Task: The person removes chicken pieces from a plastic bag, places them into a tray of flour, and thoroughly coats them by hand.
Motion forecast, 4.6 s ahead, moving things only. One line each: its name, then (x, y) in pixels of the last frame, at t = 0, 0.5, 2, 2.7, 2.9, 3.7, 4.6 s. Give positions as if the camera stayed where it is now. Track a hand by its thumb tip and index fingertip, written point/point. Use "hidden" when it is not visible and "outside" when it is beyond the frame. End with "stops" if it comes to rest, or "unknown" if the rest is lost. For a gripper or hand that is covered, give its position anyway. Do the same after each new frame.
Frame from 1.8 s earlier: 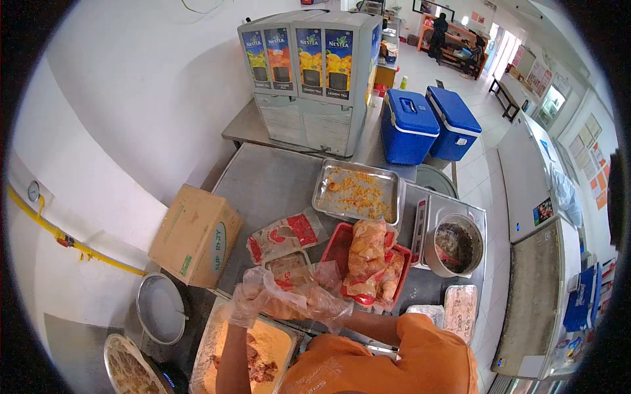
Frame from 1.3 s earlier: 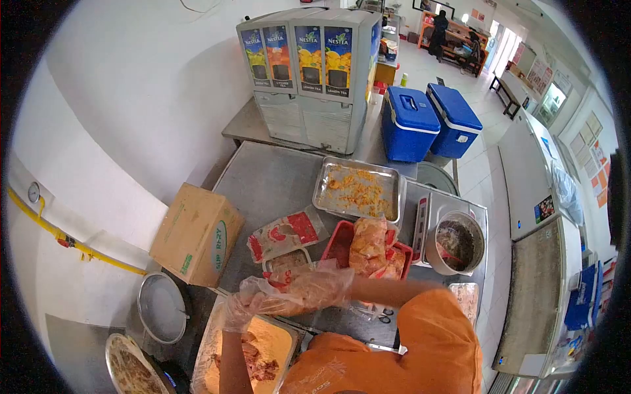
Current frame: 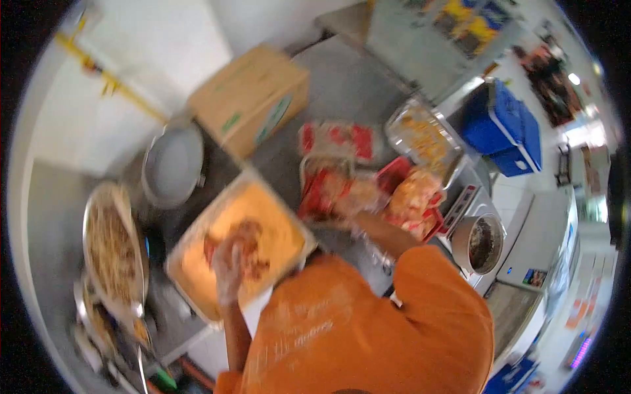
clear plastic bag with red Sagala print: (340, 196) (337, 193) (321, 208) (351, 190) (350, 191) (341, 190) (311, 218)
handful of raw chicken pieces: hidden hidden hidden (335, 192) (334, 192) (350, 176) (253, 234)
left hand: (240, 245)/(238, 237) (225, 261)/(223, 253) (203, 274)/(188, 270) (211, 263)/(197, 259) (215, 262)/(203, 257) (232, 247)/(218, 238) (226, 249)/(239, 243)
right hand: (339, 213)/(342, 211) (345, 195)/(340, 188) (310, 195)/(307, 189) (352, 199)/(351, 196) (352, 203)/(351, 199) (354, 200)/(347, 195) (236, 233)/(237, 225)

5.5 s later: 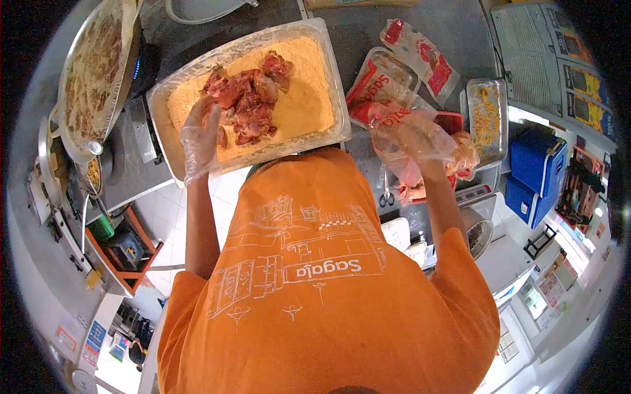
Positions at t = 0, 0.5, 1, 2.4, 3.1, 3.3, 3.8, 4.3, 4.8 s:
clear plastic bag with red Sagala print: (399, 123) (396, 116) (390, 118) (401, 87) (394, 88) stops
pile of chicken pieces: (245, 100) (245, 100) (245, 100) (245, 100) (245, 100) (245, 100) (245, 100) (245, 100) (225, 93)
handful of raw chicken pieces: (363, 112) (363, 112) (369, 108) (445, 136) (305, 252) (285, 219) (250, 97) (250, 97) hidden
left hand: (218, 108)/(210, 99) (243, 98)/(235, 87) (252, 98)/(245, 85) (377, 54)/(364, 57) (194, 125)/(194, 112) (171, 140)/(177, 130) (183, 121)/(177, 112) (205, 131)/(198, 121) (206, 122)/(210, 125)
right hand: (395, 128)/(396, 120) (374, 125)/(375, 118) (372, 127)/(373, 119) (438, 135)/(449, 130) (247, 227)/(220, 211) (204, 212)/(180, 189) (237, 92)/(236, 82) (296, 100)/(306, 88) (254, 102)/(275, 100)

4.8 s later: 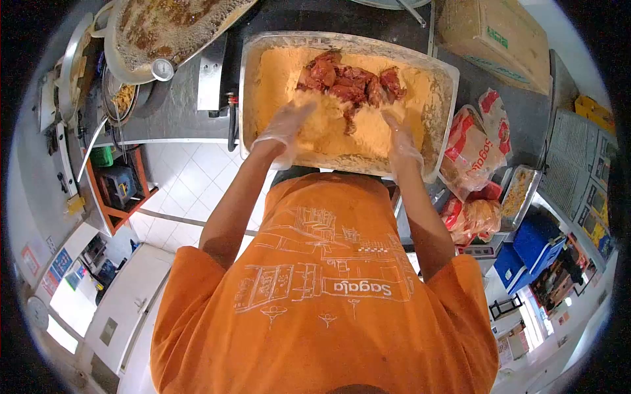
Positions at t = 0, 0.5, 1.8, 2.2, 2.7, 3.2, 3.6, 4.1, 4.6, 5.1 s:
pile of chicken pieces: (347, 87) (342, 94) (345, 95) (352, 95) (344, 105) (345, 109) (360, 102) (350, 97) stops
left hand: (320, 108)/(309, 108) (288, 111)/(275, 105) (313, 69)/(294, 76) (356, 51)/(344, 54) (302, 112)/(299, 95) (341, 87)/(324, 97) (323, 91)/(307, 82) (335, 103)/(321, 97) (305, 108)/(288, 105) (309, 92)/(299, 98)
right hand: (375, 113)/(381, 115) (396, 122)/(411, 108) (394, 82)/(410, 79) (375, 64)/(376, 67) (384, 124)/(391, 111) (367, 93)/(377, 99) (398, 117)/(404, 100) (368, 112)/(366, 114) (371, 125)/(382, 108) (385, 127)/(388, 119)

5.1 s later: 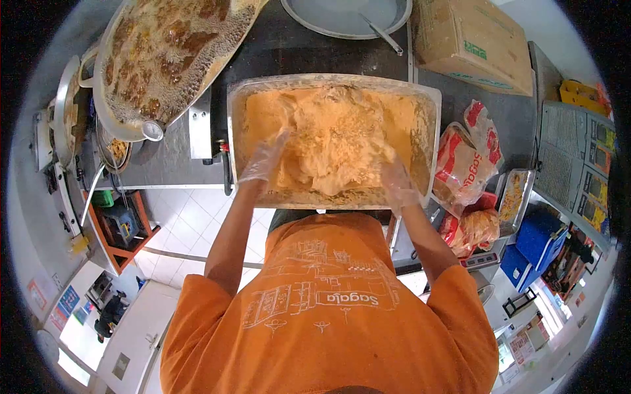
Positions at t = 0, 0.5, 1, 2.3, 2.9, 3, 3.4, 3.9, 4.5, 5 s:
pile of chicken pieces: (333, 136) (336, 131) (342, 138) (323, 137) (331, 133) (324, 134) (331, 142) (332, 142) (331, 136) (332, 150)
left hand: (295, 139)/(287, 142) (293, 129)/(283, 116) (292, 120)/(281, 109) (298, 149)/(289, 139) (292, 125)/(288, 99) (302, 116)/(301, 96) (299, 124)/(288, 126) (296, 140)/(291, 128) (288, 103)/(281, 103) (288, 128)/(285, 121)
right hand: (372, 163)/(375, 153) (384, 132)/(386, 125) (393, 110)/(398, 110) (372, 156)/(379, 150) (361, 101)/(364, 105) (345, 99)/(347, 103) (383, 139)/(386, 139) (390, 132)/(393, 129) (373, 97)/(381, 94) (380, 117)/(385, 110)

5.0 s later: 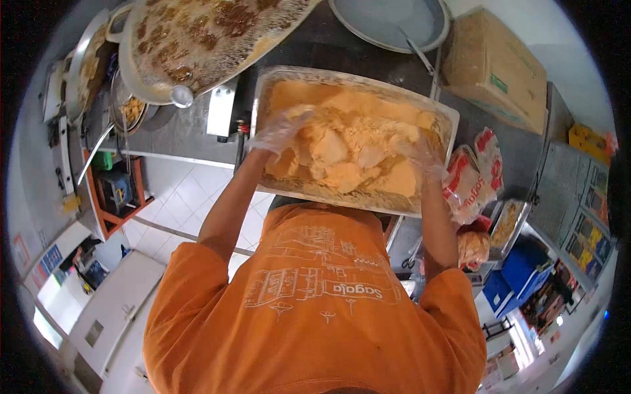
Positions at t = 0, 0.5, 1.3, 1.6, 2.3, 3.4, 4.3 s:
pile of chicken pieces: (350, 150) (352, 142) (346, 143) (348, 139) (346, 136) (350, 139) (347, 141)
left hand: (313, 121)/(309, 114) (320, 108)/(331, 113) (303, 147)/(296, 126) (324, 145)/(320, 139) (324, 143)/(315, 133) (311, 125)/(303, 120) (343, 118)/(334, 92)
right hand: (401, 128)/(405, 122) (386, 133)/(392, 129) (397, 167)/(402, 155) (364, 164)/(360, 152) (357, 163)/(360, 155) (391, 144)/(400, 126) (379, 141)/(378, 134)

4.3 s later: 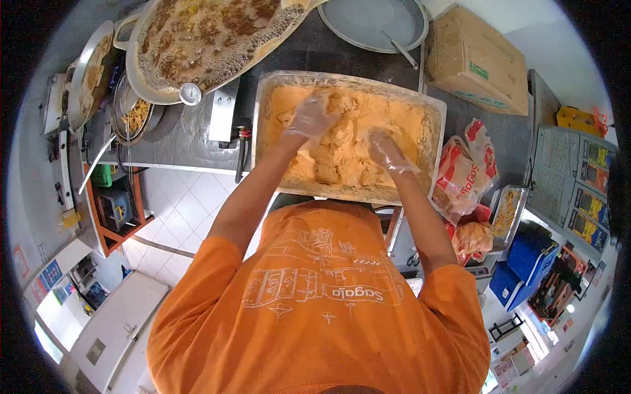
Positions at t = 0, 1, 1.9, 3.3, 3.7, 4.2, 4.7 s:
flour-coated chicken piece: (380, 138) (398, 92) (369, 31) stops
flour-coated chicken piece: (333, 102) (289, 122) (287, 116) (286, 132) (291, 121) (354, 123) (310, 116)
flour-coated chicken piece: hidden hidden (394, 84) (413, 134) (400, 130) (382, 133) (395, 115)
left hand: (338, 116)/(328, 93) (300, 130)/(294, 117) (296, 125)/(294, 110) (296, 144)/(290, 133) (305, 130)/(299, 122) (362, 137)/(356, 116) (319, 129)/(311, 116)
right hand: (374, 139)/(372, 133) (395, 102)/(399, 81) (386, 88)/(389, 80) (403, 130)/(415, 114) (390, 137)/(395, 120) (369, 136)/(374, 122) (390, 118)/(391, 104)

